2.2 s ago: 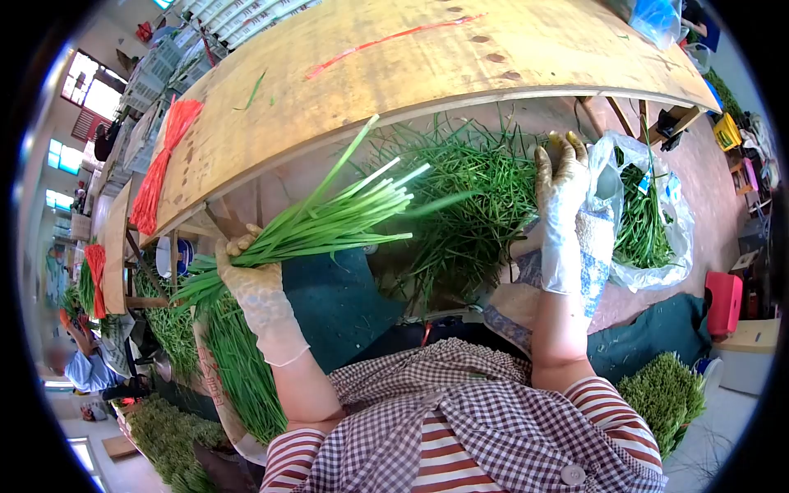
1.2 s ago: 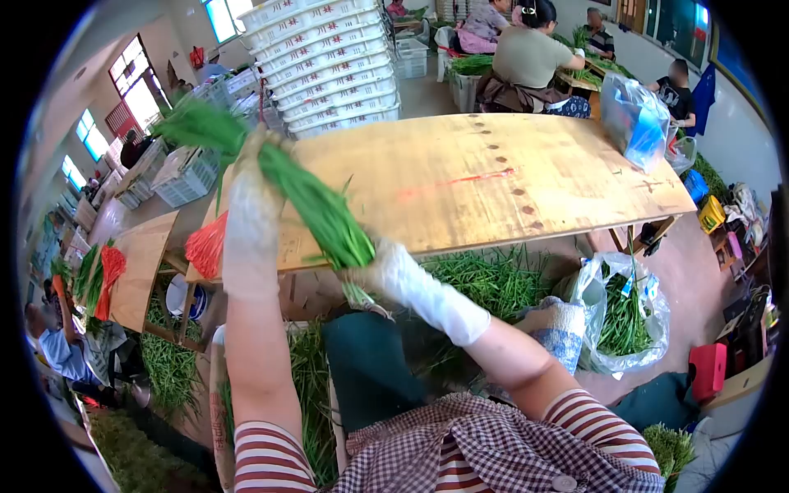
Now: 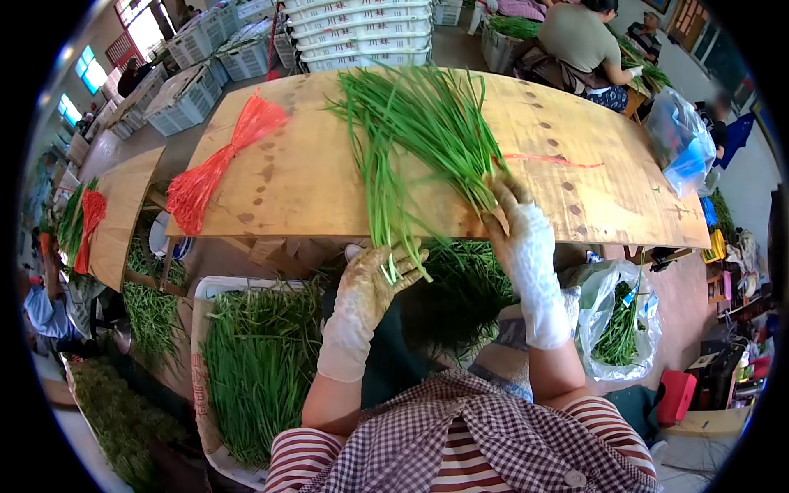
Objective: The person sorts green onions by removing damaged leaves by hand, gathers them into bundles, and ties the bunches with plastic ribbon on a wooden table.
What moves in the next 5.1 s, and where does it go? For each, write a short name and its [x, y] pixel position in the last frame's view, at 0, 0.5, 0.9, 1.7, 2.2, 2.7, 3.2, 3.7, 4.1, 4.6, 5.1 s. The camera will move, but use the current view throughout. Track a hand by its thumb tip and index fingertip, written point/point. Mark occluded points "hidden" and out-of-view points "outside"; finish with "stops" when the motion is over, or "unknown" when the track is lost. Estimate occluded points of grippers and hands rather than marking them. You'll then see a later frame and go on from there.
bunch of green onions: [419, 142] [402, 176] [410, 173] [451, 144] [439, 143] [417, 160] [425, 154] [423, 156] [409, 166] [419, 180] [417, 182]
left hand: [384, 245]/[400, 236] [405, 251]/[414, 250] [409, 258]/[412, 256] [368, 229]/[366, 279] [377, 217]/[385, 242] [422, 236]/[431, 238] [403, 243]/[409, 240] [416, 220]/[412, 234] [426, 231]/[430, 247] [443, 243]/[443, 255] [446, 260]/[443, 259]
right hand: [492, 212]/[496, 180] [423, 266]/[421, 265] [444, 273]/[435, 277] [502, 195]/[509, 183] [479, 227]/[490, 224] [461, 238]/[474, 236] [451, 276]/[446, 275] [488, 205]/[494, 208] [486, 202]/[495, 202] [457, 261]/[452, 273] [468, 272]/[457, 280]

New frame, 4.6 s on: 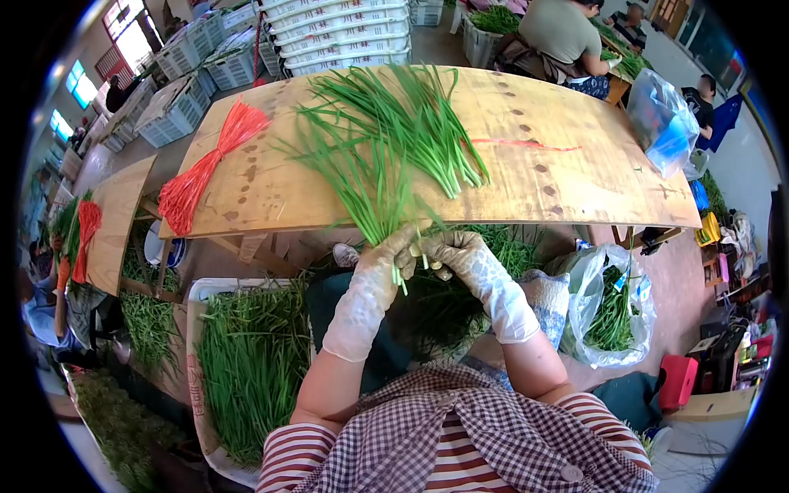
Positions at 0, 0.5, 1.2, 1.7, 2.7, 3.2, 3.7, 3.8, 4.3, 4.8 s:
bunch of green onions: [382, 166] [379, 168] [372, 160] [383, 174] [360, 188] [374, 184] [367, 190] [350, 185] [385, 190] [346, 128]
left hand: [409, 225]/[411, 237] [412, 240]/[410, 240] [393, 211]/[396, 212] [413, 226]/[409, 220] [391, 223]/[391, 223] [424, 232]/[415, 226] [414, 228]/[402, 222] [396, 221]/[388, 215] [439, 247]/[424, 233] [374, 169]/[378, 145]
right hand: [422, 242]/[421, 255] [435, 252]/[425, 260] [444, 195]/[460, 198] [463, 220]/[476, 216] [456, 256]/[473, 256] [431, 249]/[435, 254] [442, 266]/[443, 267] [455, 281]/[456, 281] [446, 274]/[449, 262] [495, 235]/[502, 233]

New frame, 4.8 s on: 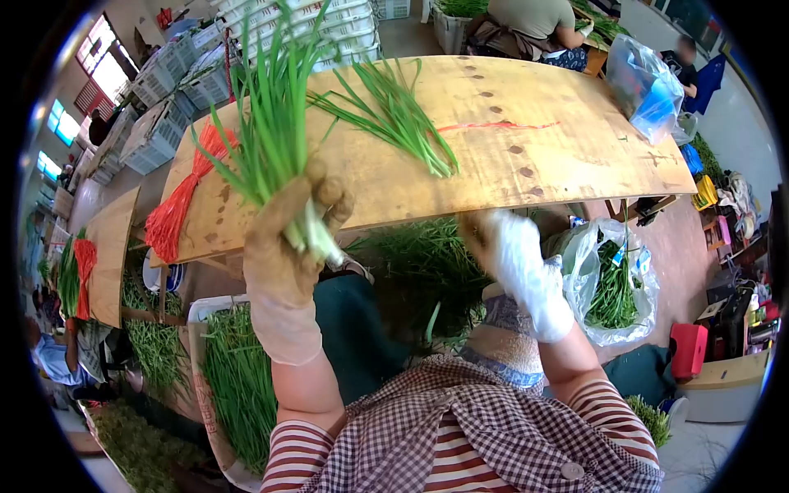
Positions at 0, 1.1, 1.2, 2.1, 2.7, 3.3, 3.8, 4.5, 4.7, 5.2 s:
bunch of green onions: [274, 148] [350, 186] [351, 185] [353, 189] [351, 198] [343, 194] [342, 185] [309, 116] [325, 177] [258, 47]
left hand: [304, 185]/[312, 158] [380, 224]/[383, 218] [388, 225]/[386, 216] [393, 245]/[383, 227] [389, 241]/[392, 233] [382, 241]/[387, 236] [394, 241]/[379, 214] [365, 150]/[360, 126] [365, 194]/[376, 169] [320, 59]/[306, 27]
right hand: [466, 227]/[475, 224] [410, 205]/[414, 187] [409, 205]/[410, 186] [397, 233]/[404, 233] [433, 267]/[426, 263] [455, 320]/[465, 312] [372, 202]/[373, 169] [346, 111]/[389, 58] [380, 229]/[394, 181] [350, 176]/[363, 73]

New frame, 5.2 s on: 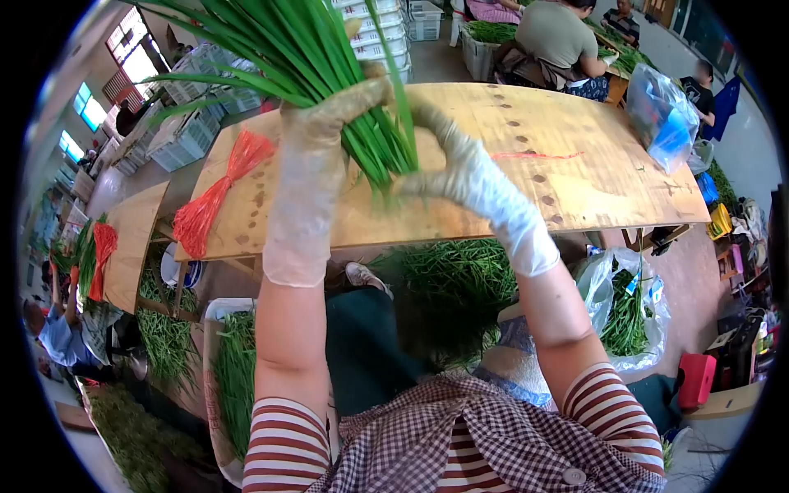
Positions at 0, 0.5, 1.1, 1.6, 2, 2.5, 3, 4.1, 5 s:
bunch of green onions: [323, 68] [379, 70] [378, 174] [390, 202] [391, 215] [388, 216] [389, 212] [363, 205] [398, 191]
left hand: [382, 88]/[364, 55] [395, 79]/[387, 68] [420, 184]/[422, 169] [436, 225]/[434, 204] [430, 252]/[432, 226] [430, 251]/[434, 226] [432, 249]/[431, 223] [405, 247]/[400, 220] [447, 230]/[446, 220]
right hand: [393, 194]/[409, 101] [370, 155]/[375, 111] [513, 148]/[505, 120] [499, 244]/[500, 218] [479, 255]/[477, 235] [479, 265]/[479, 254] [473, 275]/[467, 276] [483, 311]/[484, 313] [449, 286]/[450, 274]

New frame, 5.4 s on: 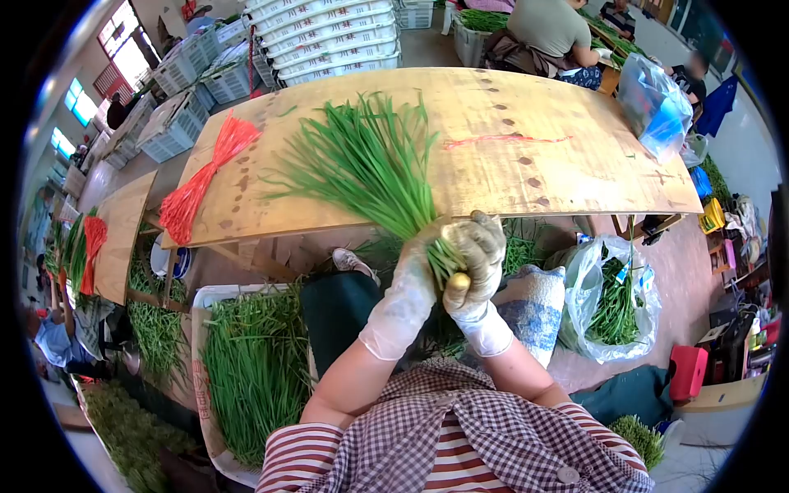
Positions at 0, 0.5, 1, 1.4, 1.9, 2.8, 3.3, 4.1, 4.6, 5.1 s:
bunch of green onions: [385, 185] [389, 191] [387, 171] [491, 340] [558, 39] [504, 136] [508, 138] [494, 133] stops
single red plastic ribbon: [507, 137] [507, 137] [507, 137] [507, 137] [526, 138] [568, 157] [479, 140] stops
left hand: [437, 221]/[452, 220] [452, 224]/[462, 222] [476, 277]/[471, 245] [249, 202]/[243, 194] [479, 150]/[475, 136] [494, 161]/[491, 156] [524, 151]/[533, 132] [539, 192]/[544, 177] [536, 192]/[544, 182] [444, 168]/[437, 131]
right hand: [455, 277]/[454, 234] [503, 253]/[490, 220] [419, 230]/[434, 190] [552, 338]/[543, 315] [561, 92]/[569, 84] [517, 168]/[538, 161] [541, 162]/[552, 157] [476, 75]/[486, 83] [548, 23]/[538, 21] [584, 184]/[584, 171]

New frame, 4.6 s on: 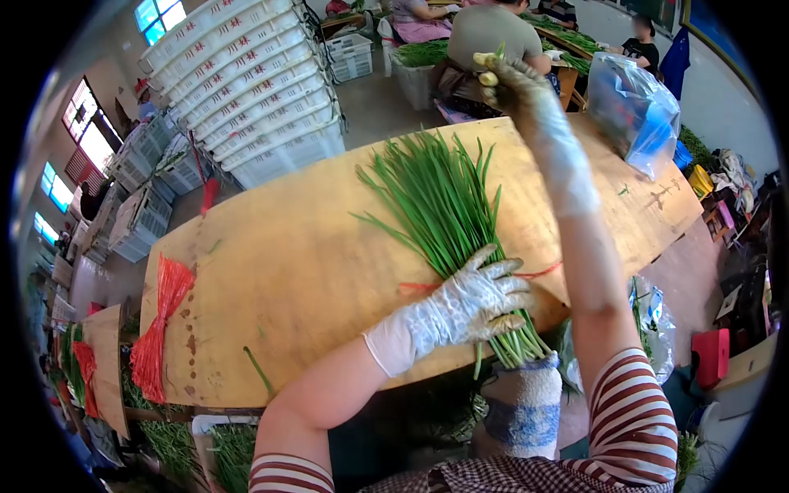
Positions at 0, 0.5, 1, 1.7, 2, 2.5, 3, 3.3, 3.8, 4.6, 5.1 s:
bunch of green onions: [454, 234] [445, 257] stops
left hand: [515, 321]/[525, 300] [376, 372]/[351, 335] outside outside outside outside outside outside outside outside outside
right hand: [498, 59]/[482, 59] [579, 303]/[578, 281] [397, 415]/[371, 394] outside outside outside outside outside outside outside outside

